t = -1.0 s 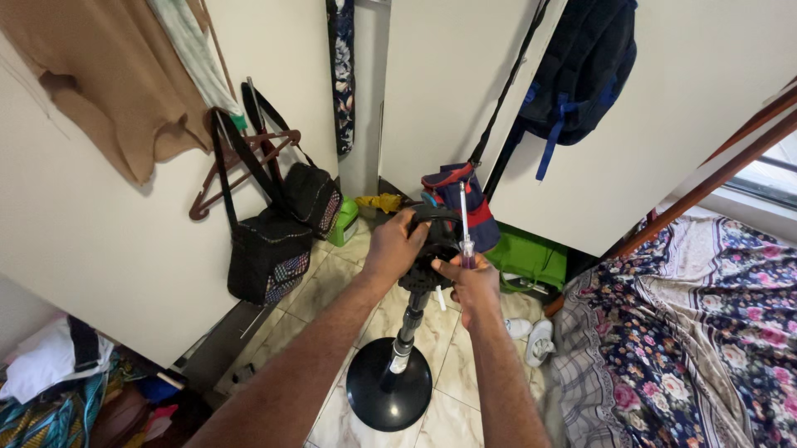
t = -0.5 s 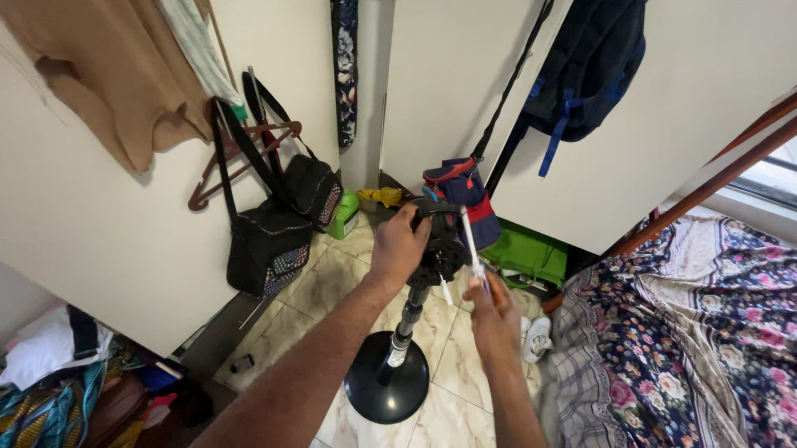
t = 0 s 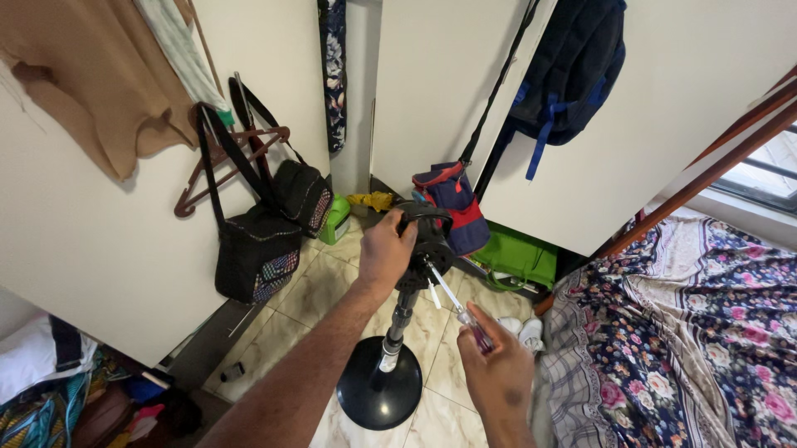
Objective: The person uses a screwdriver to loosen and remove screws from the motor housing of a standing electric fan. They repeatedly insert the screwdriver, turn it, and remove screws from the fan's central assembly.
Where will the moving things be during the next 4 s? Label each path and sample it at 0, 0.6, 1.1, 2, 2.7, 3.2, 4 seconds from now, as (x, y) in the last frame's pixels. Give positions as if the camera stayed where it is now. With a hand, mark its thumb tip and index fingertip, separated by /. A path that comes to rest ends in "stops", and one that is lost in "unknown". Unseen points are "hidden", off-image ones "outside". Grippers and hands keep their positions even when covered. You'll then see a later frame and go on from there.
screwdriver with clear purple handle: (460, 310) (457, 305) (456, 304) (455, 304) (456, 304) (455, 303) (445, 302)
left hand: (414, 223)/(408, 214) (413, 223)/(406, 214) (414, 224)/(407, 215) (415, 225)/(407, 216) (414, 224)/(407, 217) (416, 221)/(408, 214) (432, 285)/(429, 308)
right hand: (467, 332)/(477, 304) (461, 325)/(471, 300) (461, 323)/(471, 299) (460, 320)/(464, 312) (469, 311)/(470, 307) (457, 310)/(476, 313) (466, 321)/(450, 323)

